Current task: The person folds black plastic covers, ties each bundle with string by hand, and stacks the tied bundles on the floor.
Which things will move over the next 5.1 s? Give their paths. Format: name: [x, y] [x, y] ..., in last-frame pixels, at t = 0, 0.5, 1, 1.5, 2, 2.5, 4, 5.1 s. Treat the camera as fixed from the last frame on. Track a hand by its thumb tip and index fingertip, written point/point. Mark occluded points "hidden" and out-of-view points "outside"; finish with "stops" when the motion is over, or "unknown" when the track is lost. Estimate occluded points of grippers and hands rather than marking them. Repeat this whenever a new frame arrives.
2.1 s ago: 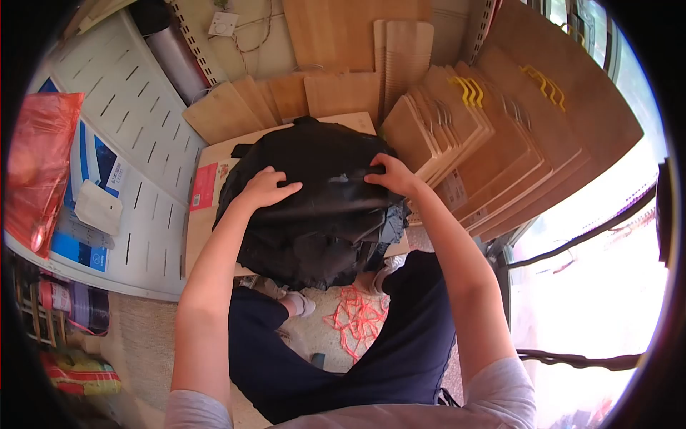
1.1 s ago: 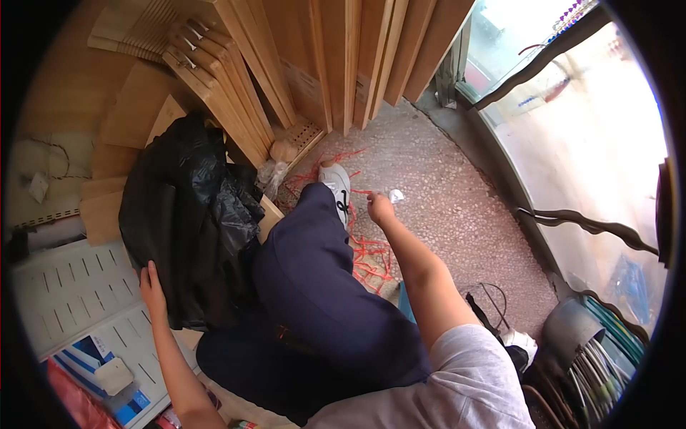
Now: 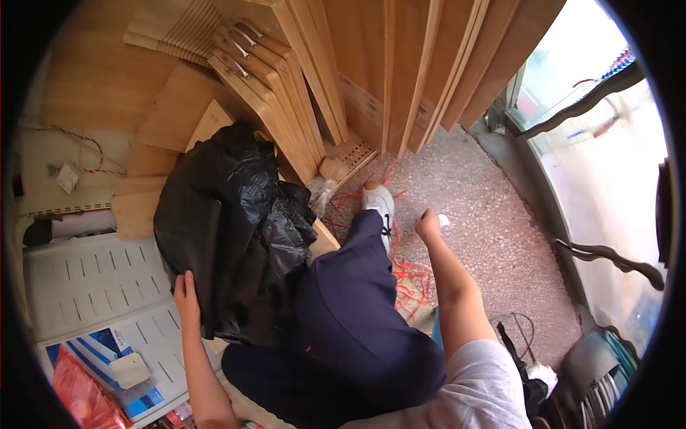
folded black plastic cover: [204, 261] [191, 278] [143, 321] [181, 298] [196, 302] [200, 301] [196, 318] [191, 324]
red string piece: [414, 226] [413, 202] [152, 298] [169, 306] [178, 300] [173, 300] [170, 329] [170, 330]
left hand: [185, 272]/[188, 278] [186, 301]/[187, 291] [156, 337]/[154, 315] [183, 319]/[184, 296] [202, 315]/[197, 323] [165, 286]/[166, 291] [187, 302]/[190, 294] [180, 315]/[184, 312]
right hand: [418, 217]/[422, 218] [437, 194]/[427, 186] [196, 310]/[197, 305] [205, 271]/[208, 274] [193, 246]/[197, 253] [185, 266]/[182, 257] [185, 307]/[178, 306] [195, 311]/[194, 305]

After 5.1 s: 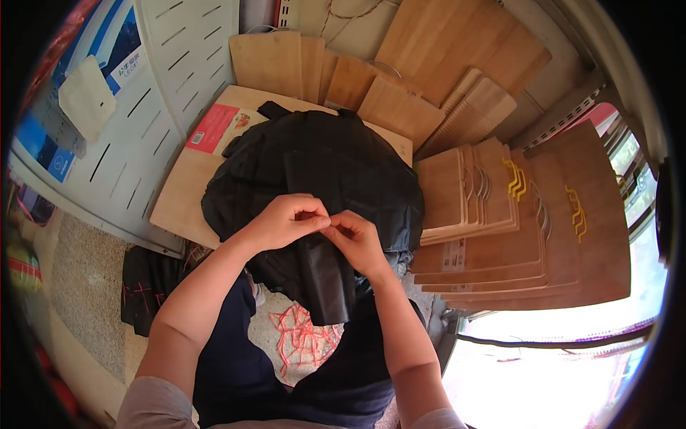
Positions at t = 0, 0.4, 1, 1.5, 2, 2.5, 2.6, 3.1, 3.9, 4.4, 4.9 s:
folded black plastic cover: [318, 236] [322, 240] [322, 238] [320, 238] [328, 238] [316, 238] [268, 269] [98, 372] [146, 347] stops
red string piece: [326, 224] [337, 221] [326, 231] [326, 227] [332, 231] [322, 250] [267, 289] [131, 340] [141, 309] stops
black plastic cover sheet: hidden hidden hidden hidden hidden hidden hidden [311, 202] [311, 202] [341, 212] [334, 202]
left hand: [324, 219]/[325, 221] [319, 224]/[316, 227] [324, 229]/[319, 225] [322, 223]/[325, 219] [301, 214]/[293, 201] [311, 259]/[308, 221] [276, 286]/[268, 244] [132, 348]/[126, 331] [170, 295]/[161, 279] [286, 259]/[306, 229] [278, 232]/[300, 218]
right hand: [324, 230]/[322, 224] [338, 219]/[331, 218] [336, 227]/[337, 222] [334, 224]/[340, 226] [351, 225]/[354, 226] [346, 226]/[341, 213] [314, 244]/[309, 222] [327, 296]/[315, 279] [463, 323]/[460, 314] [406, 264]/[398, 260] [393, 251]/[381, 248]

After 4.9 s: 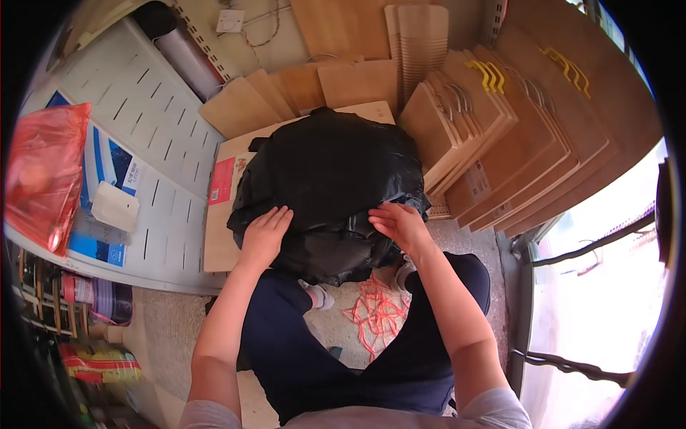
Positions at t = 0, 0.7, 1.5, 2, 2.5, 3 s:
black plastic cover sheet: [330, 188] [310, 203] [319, 213] [320, 218] [320, 204] [322, 190]
left hand: [279, 230]/[289, 212] [339, 238]/[335, 219] [263, 265]/[247, 248] [267, 274]/[266, 246] [270, 263]/[278, 249] [290, 220]/[285, 193]
right hand: [385, 203]/[379, 206] [354, 229]/[335, 207] [393, 215]/[375, 201] [391, 242]/[370, 225] [392, 231]/[374, 215] [366, 196]/[372, 178]

